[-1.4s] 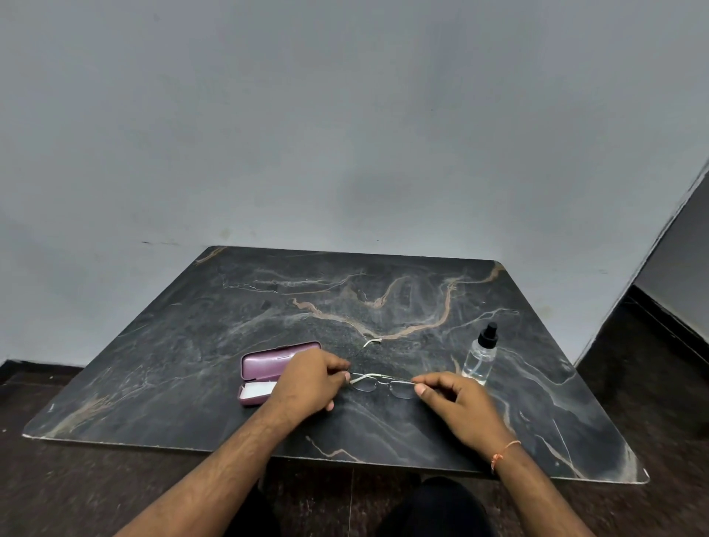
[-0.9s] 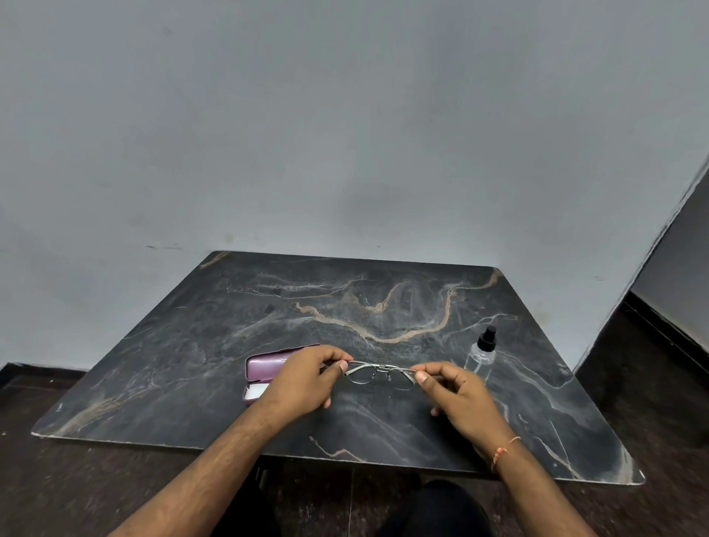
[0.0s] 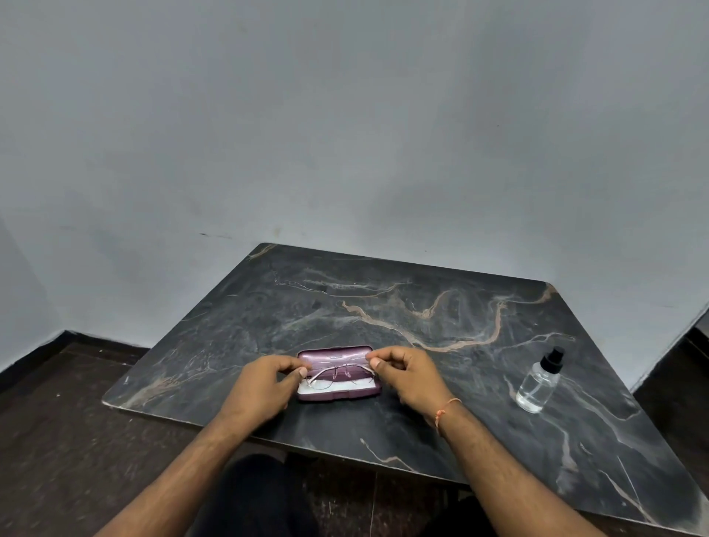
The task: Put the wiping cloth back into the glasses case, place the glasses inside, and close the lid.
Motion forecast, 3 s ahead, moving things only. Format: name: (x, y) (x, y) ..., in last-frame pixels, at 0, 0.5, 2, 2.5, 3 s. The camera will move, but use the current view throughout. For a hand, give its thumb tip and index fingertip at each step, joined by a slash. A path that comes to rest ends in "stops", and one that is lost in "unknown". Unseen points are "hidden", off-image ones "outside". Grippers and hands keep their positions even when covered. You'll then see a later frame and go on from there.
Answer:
purple glasses case: (338, 374) (338, 374) (430, 405) (431, 408) (425, 403)
left hand: (305, 368)/(313, 371) (305, 376)/(311, 376) (393, 415)/(392, 381) (390, 412)/(392, 397) (383, 409)/(385, 382)
right hand: (375, 362)/(370, 359) (373, 372)/(371, 373) (466, 406)/(467, 396) (462, 424)/(465, 401) (454, 417)/(459, 387)

